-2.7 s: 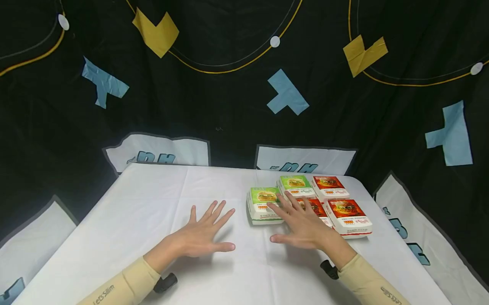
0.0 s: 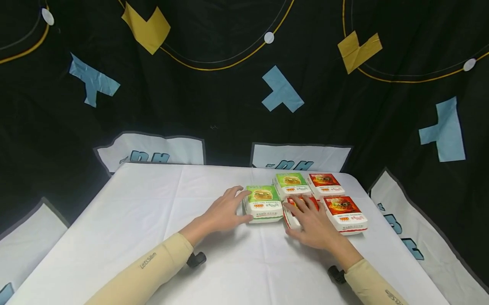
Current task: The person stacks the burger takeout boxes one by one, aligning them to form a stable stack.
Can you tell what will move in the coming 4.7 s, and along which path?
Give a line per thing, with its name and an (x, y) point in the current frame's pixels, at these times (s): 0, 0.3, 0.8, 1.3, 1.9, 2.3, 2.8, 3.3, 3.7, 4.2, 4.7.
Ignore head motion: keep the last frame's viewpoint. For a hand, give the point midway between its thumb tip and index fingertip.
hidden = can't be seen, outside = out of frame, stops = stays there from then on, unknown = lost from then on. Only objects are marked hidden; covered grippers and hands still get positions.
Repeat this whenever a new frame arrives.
green and white burger box: (263, 204) (263, 204) (263, 204) (263, 203) (256, 203) (249, 202) (240, 202) (232, 200) stops
left hand: (246, 203) (252, 201) (256, 201) (255, 202) (247, 202) (240, 202) (231, 200) (222, 198) stops

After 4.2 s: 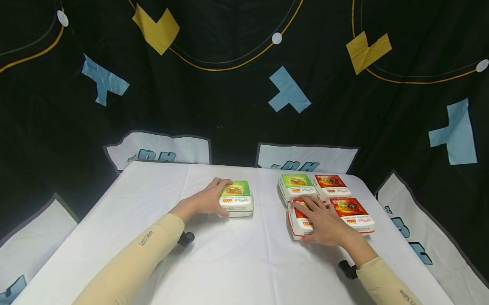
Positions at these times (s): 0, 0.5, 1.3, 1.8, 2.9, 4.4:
red and white burger box: (309, 218) (307, 218) (298, 216) (292, 207) (273, 190) (256, 186)
right hand: (288, 220) (286, 220) (279, 217) (273, 210) (255, 190) (238, 186)

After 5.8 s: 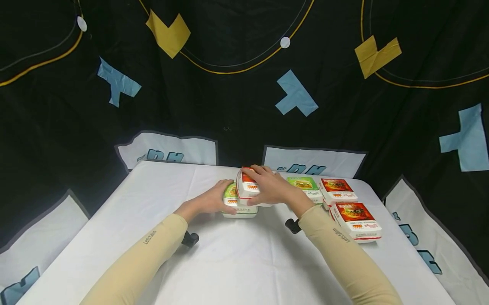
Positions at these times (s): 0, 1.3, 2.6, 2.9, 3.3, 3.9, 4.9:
red and white burger box: (254, 186) (247, 186) (242, 187) stops
left hand: (231, 195) (231, 195) (229, 193) (230, 194) (229, 193) (229, 193) (231, 183)

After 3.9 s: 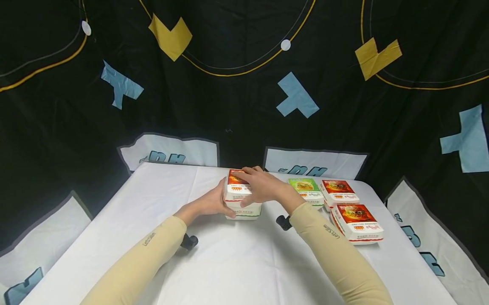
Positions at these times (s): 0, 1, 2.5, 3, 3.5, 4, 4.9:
left hand: (231, 194) (232, 184) stops
right hand: (231, 189) (230, 188) (259, 186) (270, 187) (277, 189) (281, 189) (286, 194)

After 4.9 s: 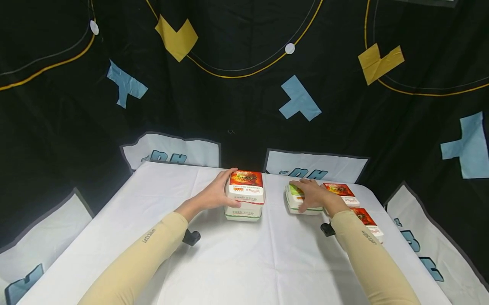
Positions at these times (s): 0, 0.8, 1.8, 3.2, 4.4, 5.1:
green and white burger box: (304, 197) (304, 199) (302, 198) (294, 187) (281, 171) (271, 171)
right hand: (287, 196) (288, 197) (286, 194) (280, 182) (269, 169) (259, 168)

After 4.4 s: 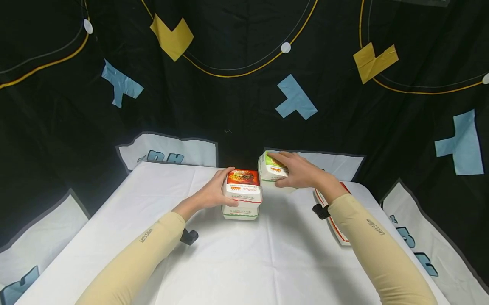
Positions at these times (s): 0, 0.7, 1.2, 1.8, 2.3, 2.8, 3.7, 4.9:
green and white burger box: (277, 169) (268, 169) (263, 169) (256, 168) (251, 168) (248, 168) (244, 169) (243, 171)
right hand: (265, 168) (256, 167) (252, 166) (245, 166) (240, 167) (236, 167) (233, 168) (232, 170)

